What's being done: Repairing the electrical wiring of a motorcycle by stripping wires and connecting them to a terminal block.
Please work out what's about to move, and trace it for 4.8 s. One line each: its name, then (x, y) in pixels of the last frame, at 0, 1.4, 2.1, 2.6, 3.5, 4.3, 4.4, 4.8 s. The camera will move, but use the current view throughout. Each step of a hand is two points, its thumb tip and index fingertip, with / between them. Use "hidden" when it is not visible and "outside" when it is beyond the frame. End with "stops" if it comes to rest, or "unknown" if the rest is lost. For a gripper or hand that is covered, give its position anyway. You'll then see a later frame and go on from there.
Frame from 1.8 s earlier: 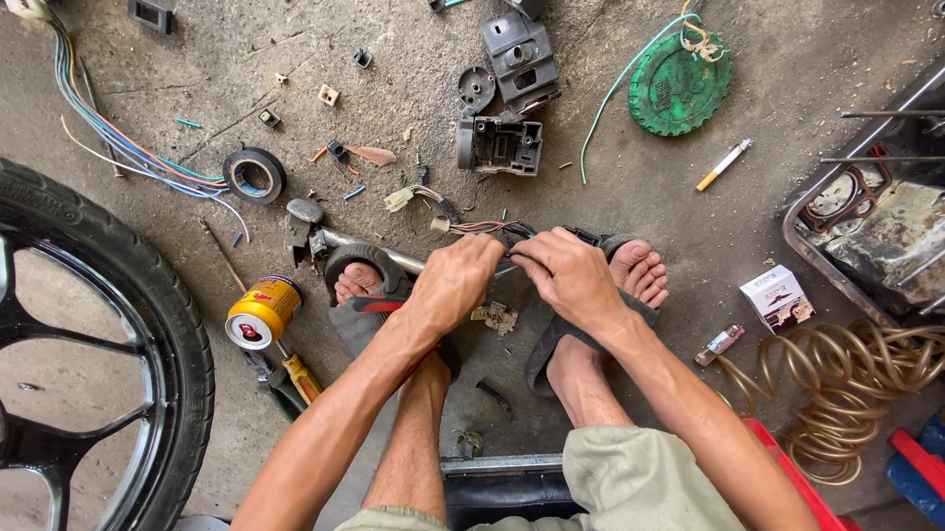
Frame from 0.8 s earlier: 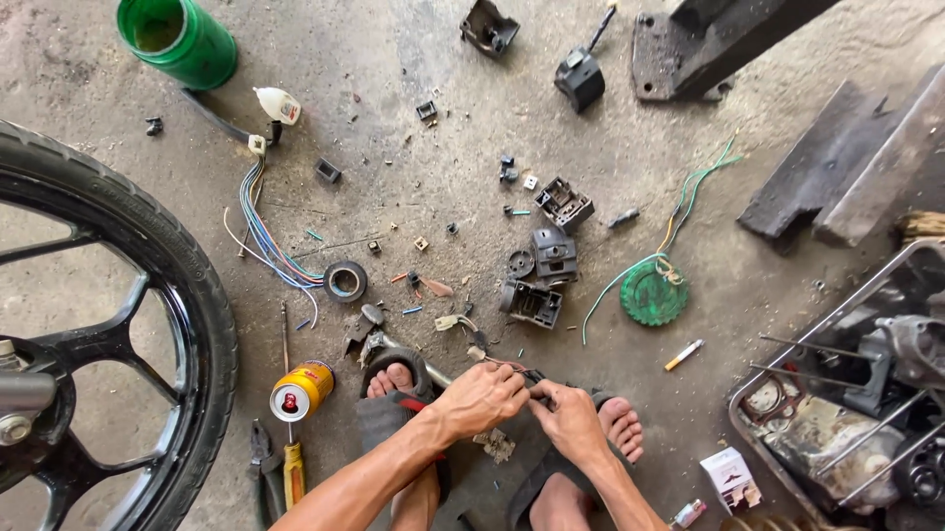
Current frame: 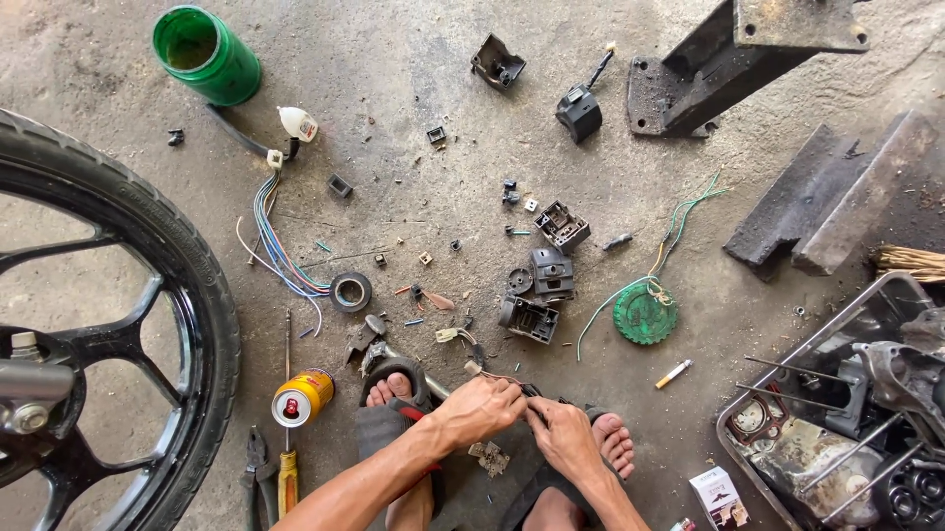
black handlebar switch housing with coloured wires: (552, 409) (555, 417) (557, 392) (572, 378) (595, 364) (595, 373) (588, 373) (576, 385)
left hand: (510, 404)/(512, 404) (507, 411)/(506, 412) (514, 387)/(513, 391) (526, 379)/(524, 384) (510, 372)/(506, 358) (538, 419)/(541, 398) (541, 404)/(543, 398) (550, 422)/(553, 413)
right hand: (525, 411)/(525, 415) (546, 437)/(558, 387) (547, 414)/(561, 363) (563, 398)/(575, 348) (569, 398)/(584, 377) (587, 399)/(581, 402) (583, 407)/(576, 409) (593, 421)/(577, 409)

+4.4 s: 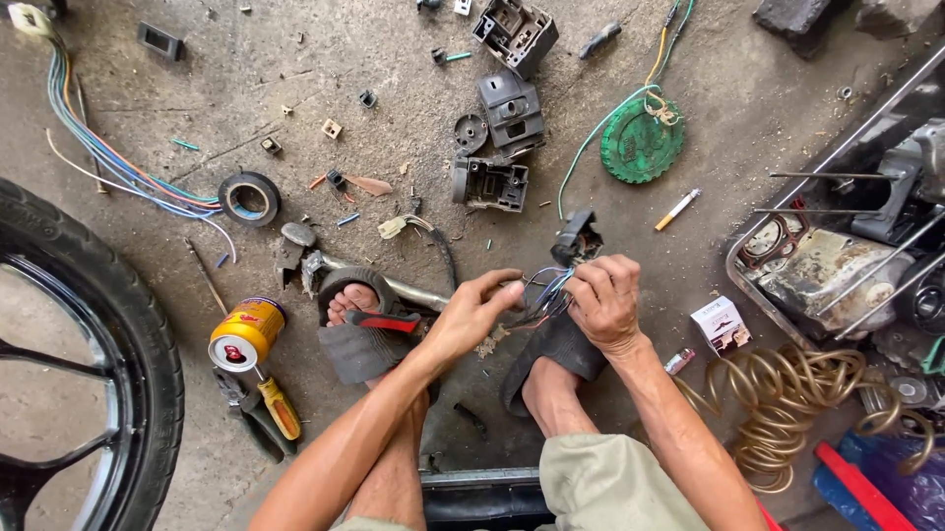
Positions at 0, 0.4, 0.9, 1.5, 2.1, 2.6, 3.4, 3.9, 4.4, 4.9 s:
black handlebar switch housing with coloured wires: (576, 239) (563, 256) (568, 259) (576, 267) (581, 263) (574, 261) (571, 265) (571, 261) (564, 257) (563, 257)
left hand: (523, 290)/(525, 278) (536, 303)/(539, 290) (540, 310)/(546, 287) (543, 321)/(540, 299) (541, 315)/(543, 303) (541, 310)/(539, 309) (538, 309)/(538, 309) (536, 314)/(539, 297) (537, 306)/(543, 318) (540, 309)/(545, 321)
right hand: (573, 279)/(565, 282) (586, 293)/(566, 285) (553, 293)/(578, 276) (552, 298)/(549, 304) (556, 300)/(549, 301) (547, 303)/(543, 297) (546, 299)/(546, 307) (550, 288)/(544, 297) (548, 303)/(541, 295) (546, 310)/(542, 300)

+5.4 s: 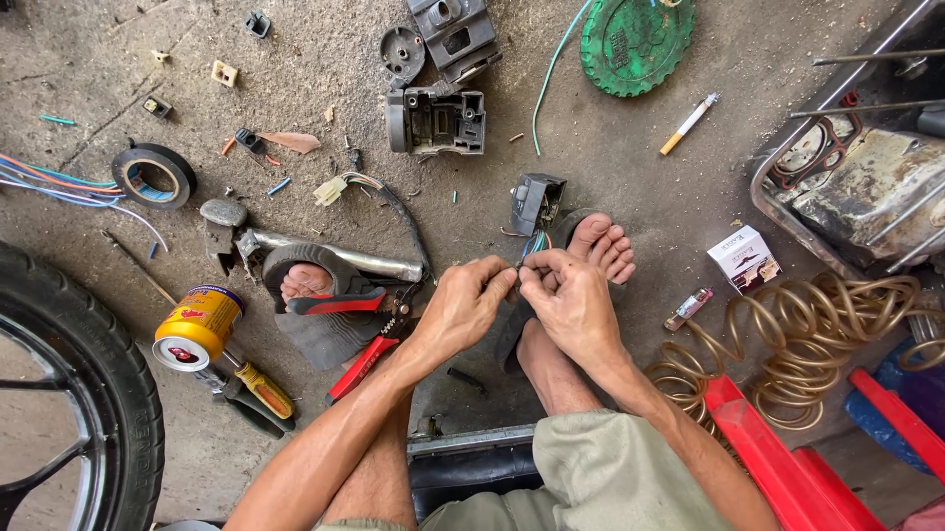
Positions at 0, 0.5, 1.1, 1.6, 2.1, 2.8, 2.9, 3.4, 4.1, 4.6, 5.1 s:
left hand: (513, 270)/(514, 288) (516, 267)/(518, 285) (518, 271)/(521, 293) (517, 273)/(509, 287) (522, 275)/(521, 292) (523, 273)/(517, 290) (523, 272)/(518, 290) (517, 278)/(510, 268) (503, 268)/(510, 271) (509, 269)/(511, 272) (504, 264)/(512, 279)

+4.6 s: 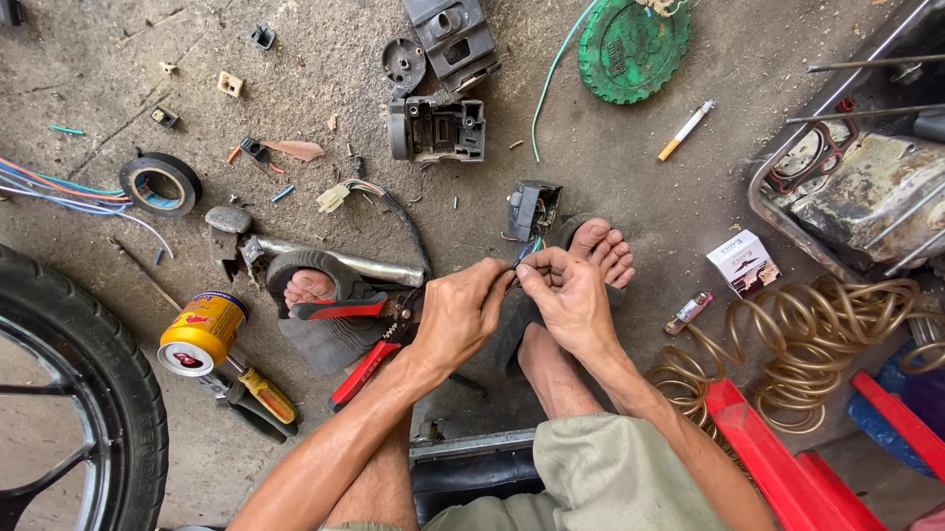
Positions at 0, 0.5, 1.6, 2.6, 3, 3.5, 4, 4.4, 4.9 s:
black handlebar switch housing with coloured wires: (532, 211) (531, 211) (529, 211) (550, 204) (545, 209) stops

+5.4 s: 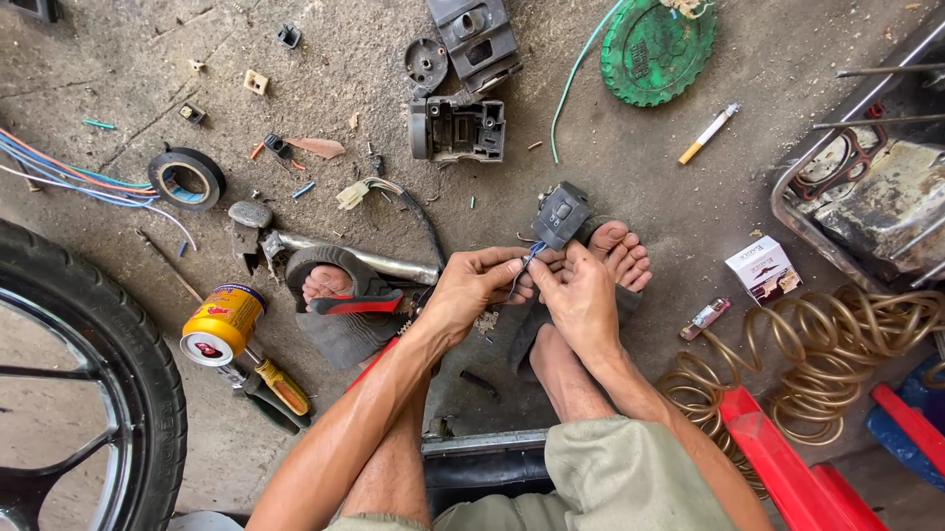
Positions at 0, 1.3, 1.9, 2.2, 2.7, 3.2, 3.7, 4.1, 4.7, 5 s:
black handlebar switch housing with coloured wires: (560, 217) (553, 209) (562, 201) (562, 201) (561, 198) (551, 197) stops
left hand: (521, 263)/(529, 256) (518, 271)/(514, 271) (527, 274)/(526, 247) (521, 282)/(526, 252) (518, 264)/(521, 261) (510, 267)/(518, 266) (508, 265)/(516, 262) (513, 263)/(521, 255) (512, 269)/(519, 261) (508, 267)/(517, 266)
right hand: (535, 262)/(539, 258) (528, 253)/(525, 253) (538, 235)/(530, 240) (518, 258)/(527, 248) (531, 265)/(533, 240) (535, 262)/(534, 245) (540, 264)/(538, 253) (540, 272)/(532, 253) (530, 263)/(524, 257) (533, 266)/(526, 261)

